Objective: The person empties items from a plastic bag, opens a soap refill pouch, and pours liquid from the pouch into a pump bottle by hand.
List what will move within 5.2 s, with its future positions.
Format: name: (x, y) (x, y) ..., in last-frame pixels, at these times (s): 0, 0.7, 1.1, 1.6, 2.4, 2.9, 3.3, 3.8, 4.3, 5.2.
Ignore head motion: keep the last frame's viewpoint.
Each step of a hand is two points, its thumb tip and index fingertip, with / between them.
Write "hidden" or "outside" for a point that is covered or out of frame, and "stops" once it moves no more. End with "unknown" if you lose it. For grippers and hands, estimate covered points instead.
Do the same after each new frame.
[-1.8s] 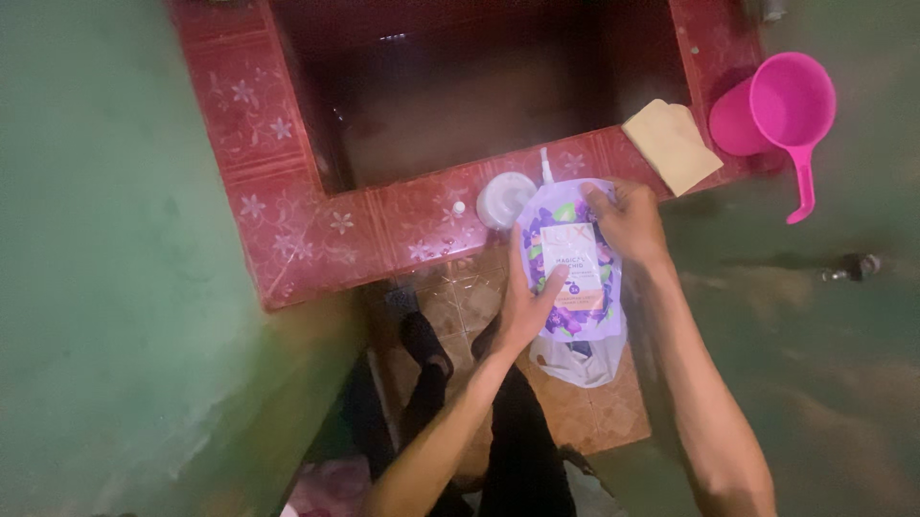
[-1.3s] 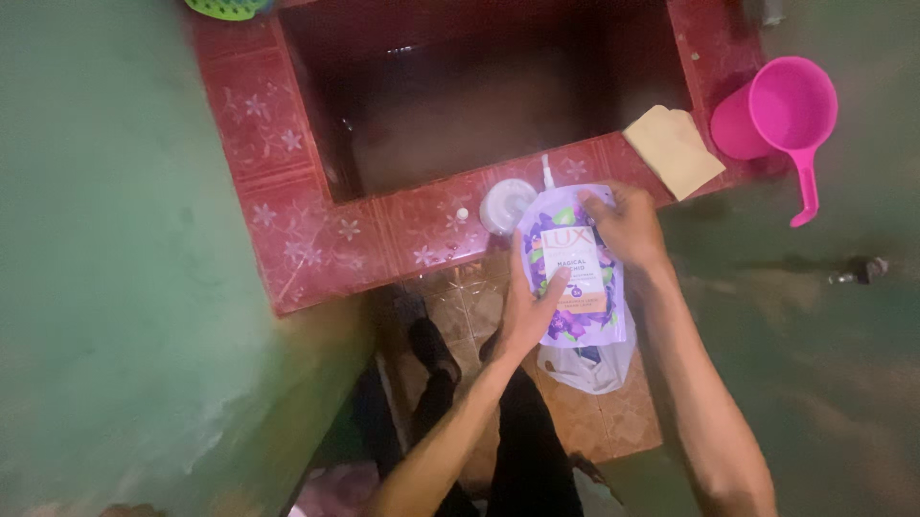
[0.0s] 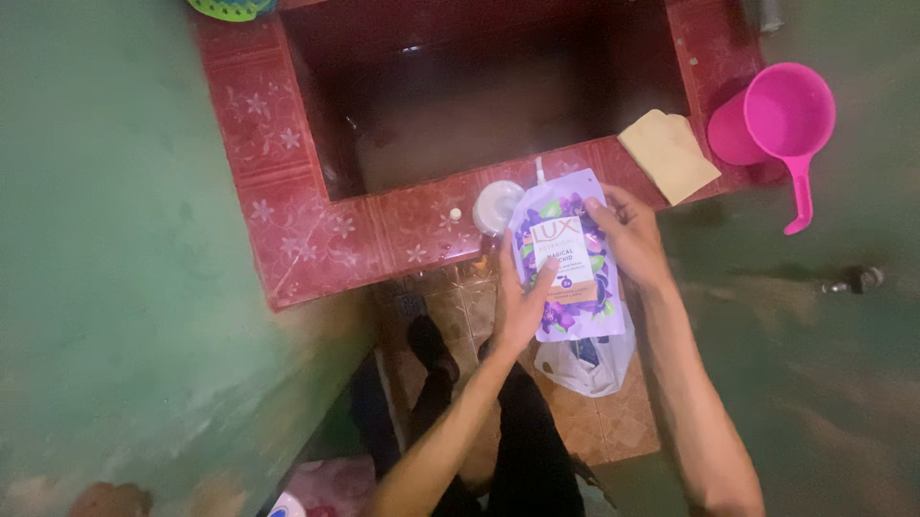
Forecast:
purple Lux soap refill pouch: (566, 258) (569, 250) (572, 255) (577, 258) (584, 258) (575, 257) (567, 262) (569, 256) (585, 251) (631, 211)
left hand: (553, 264)/(511, 229) (551, 260)/(513, 228) (559, 266)/(511, 231) (568, 268)/(513, 230) (574, 269)/(518, 231) (563, 266)/(514, 230) (557, 266)/(516, 228) (557, 272)/(525, 225) (580, 258)/(557, 210) (656, 178)/(627, 202)
right hand: (588, 206)/(582, 194) (599, 254)/(597, 217) (576, 231)/(583, 191) (581, 242)/(592, 188) (588, 243)/(601, 183) (578, 241)/(586, 189) (592, 225)/(584, 219) (608, 225)/(594, 219) (615, 231)/(602, 232) (626, 248)/(585, 229)

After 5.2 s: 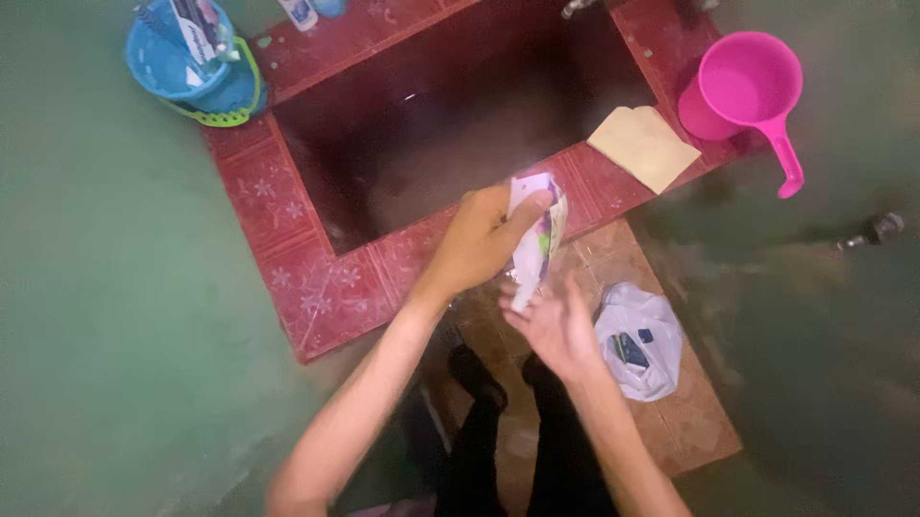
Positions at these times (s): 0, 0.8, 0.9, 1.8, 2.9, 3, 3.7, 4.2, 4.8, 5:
purple Lux soap refill pouch: (536, 233) (485, 207) (486, 200) (477, 173) (478, 164) (477, 162) (475, 165) (481, 162) stops
left hand: (541, 200)/(536, 225) (464, 211)/(457, 182) (477, 216)/(467, 182) (470, 209)/(449, 155) stops
right hand: (573, 264)/(536, 256) (505, 187)/(518, 144) (501, 177)/(515, 135) (501, 171)/(505, 142) (500, 176)/(510, 131) (500, 175)/(509, 131) (496, 178)/(506, 134) (501, 175)/(515, 128) stops

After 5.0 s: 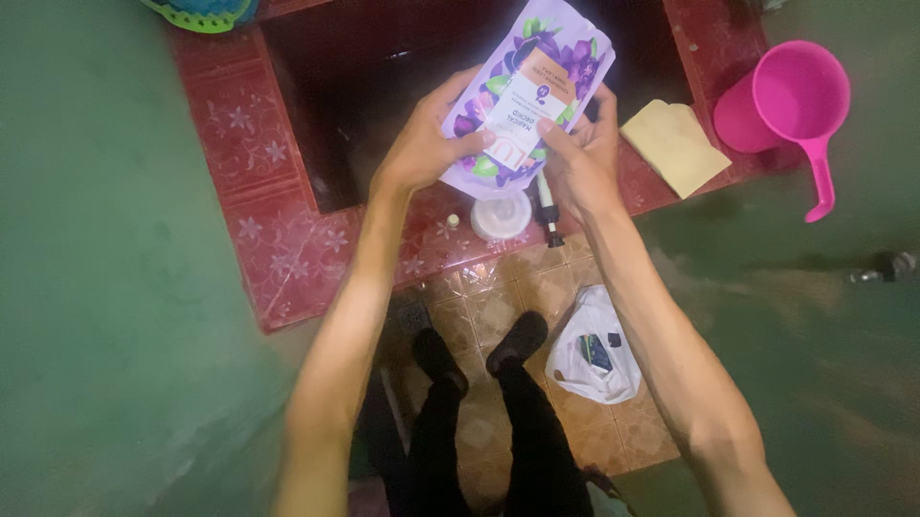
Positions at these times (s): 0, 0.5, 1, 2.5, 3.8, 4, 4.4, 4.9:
right hand: (542, 125)/(579, 78) (545, 130)/(582, 87) (551, 137)/(593, 92) stops

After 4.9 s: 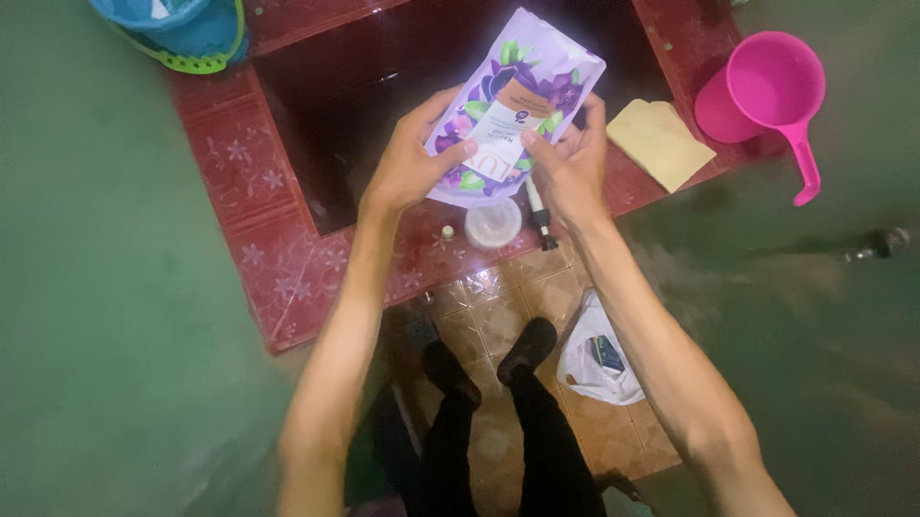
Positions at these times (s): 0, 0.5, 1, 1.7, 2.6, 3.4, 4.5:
purple Lux soap refill pouch: (512, 111) (513, 111) (518, 111) (520, 113) (521, 117) (525, 118) (529, 121)

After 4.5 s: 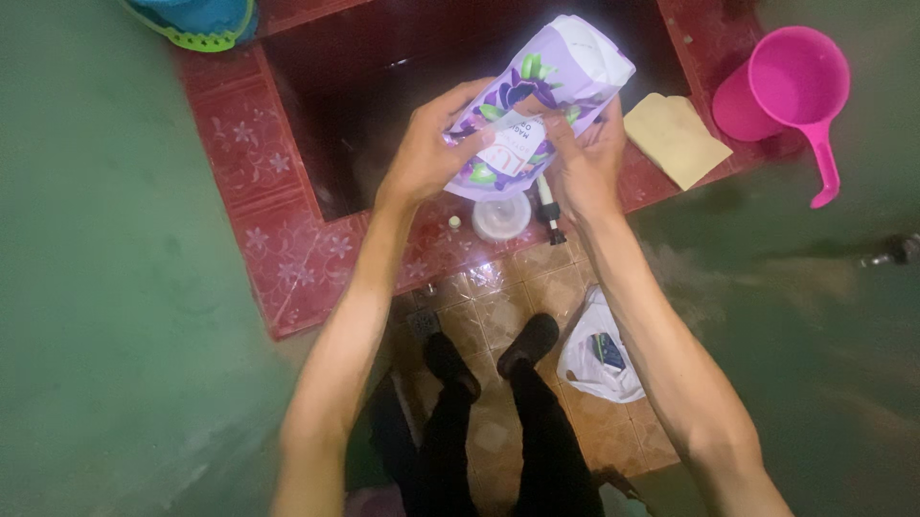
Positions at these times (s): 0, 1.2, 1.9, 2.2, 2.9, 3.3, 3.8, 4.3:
purple Lux soap refill pouch: (535, 111) (532, 112) (524, 110) (523, 108) (514, 106) stops
left hand: (493, 138)/(499, 84) (491, 136)/(498, 86) (481, 137)/(488, 86) (479, 136)/(484, 84) (472, 132)/(476, 96) (470, 130)/(475, 103) (471, 131)/(474, 100) (481, 116)/(474, 94)
right hand: (549, 118)/(580, 75) (547, 119)/(573, 79) (539, 117)/(562, 81) (538, 112)/(559, 78) (531, 115)/(552, 84) (529, 118)/(553, 84) (530, 115)/(553, 82) (525, 116)/(554, 71)

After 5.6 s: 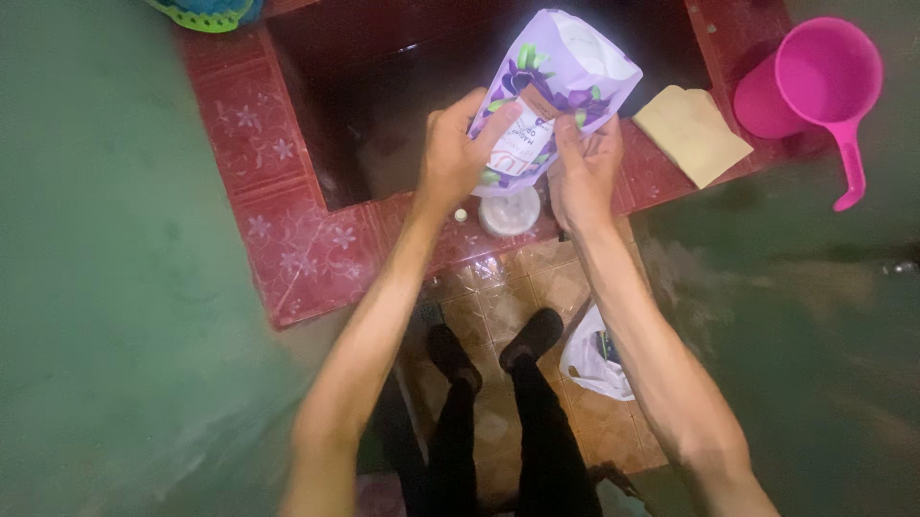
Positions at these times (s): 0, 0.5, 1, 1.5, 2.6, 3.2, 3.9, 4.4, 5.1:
purple Lux soap refill pouch: (546, 102) (546, 104) (548, 105) (549, 108) (532, 135) (537, 143) (544, 166) (555, 204) (459, 237)
small white pouch cap: (460, 215) (460, 215) (460, 215) (460, 215) (460, 215) (460, 215) (460, 215) (439, 170) (366, 239)
left hand: (514, 110)/(516, 102) (514, 114)/(516, 101) (516, 116)/(520, 100) (519, 121)/(521, 103) (463, 180)/(484, 155) (502, 134)/(508, 122) (461, 143)/(460, 115) (451, 178)/(447, 159) (439, 215)/(454, 184)
right hand: (563, 118)/(579, 88) (563, 120)/(576, 92) (565, 120)/(572, 98) (567, 124)/(575, 103) (567, 136)/(566, 115) (597, 149)/(600, 132) (593, 154)/(592, 151) (604, 201)/(604, 198) (489, 230)/(487, 220)

